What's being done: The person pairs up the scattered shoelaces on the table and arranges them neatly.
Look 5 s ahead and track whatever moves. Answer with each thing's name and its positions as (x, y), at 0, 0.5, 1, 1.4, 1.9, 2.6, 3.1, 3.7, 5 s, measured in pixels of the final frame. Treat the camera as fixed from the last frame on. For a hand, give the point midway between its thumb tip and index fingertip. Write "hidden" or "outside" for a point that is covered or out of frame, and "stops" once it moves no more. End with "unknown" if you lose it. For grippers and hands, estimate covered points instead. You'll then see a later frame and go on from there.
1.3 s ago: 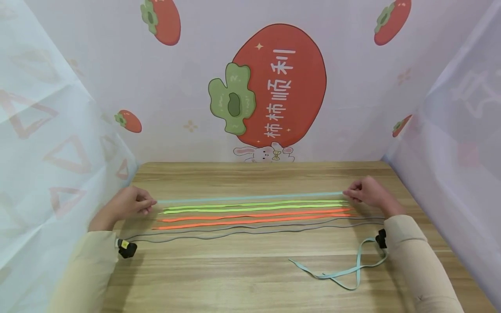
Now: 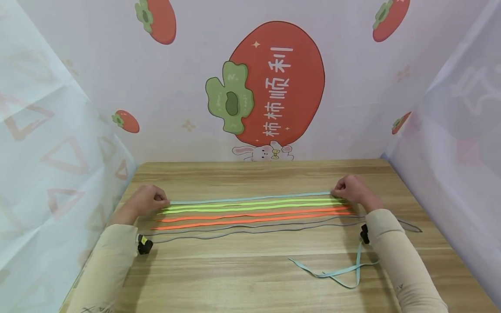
light blue shoelace: (359, 263) (359, 263) (359, 263) (359, 263) (359, 263) (358, 254) (324, 263) (315, 261) (274, 247)
left hand: (163, 206) (164, 207) (157, 209) (171, 220) (213, 247) (254, 263) (261, 254) (246, 247) (178, 249)
right hand: (331, 196) (336, 197) (342, 207) (331, 236) (309, 271) (288, 264) (267, 252) (259, 252) (289, 254)

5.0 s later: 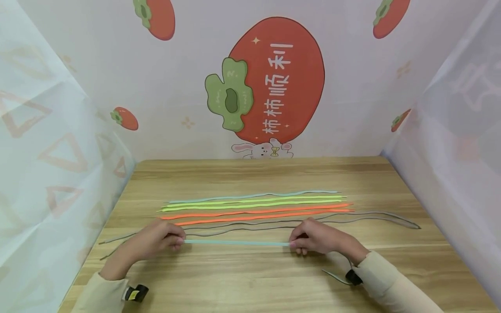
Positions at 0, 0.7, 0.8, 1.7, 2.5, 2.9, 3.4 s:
light blue shoelace: (274, 244) (262, 240) (258, 240) (243, 231) (246, 216) (248, 201) (250, 191)
left hand: (177, 247) (158, 242) (155, 242) (140, 236) (138, 227) (142, 213) (155, 199)
right hand: (288, 251) (305, 247) (309, 246) (333, 233) (347, 213) (344, 198) (337, 186)

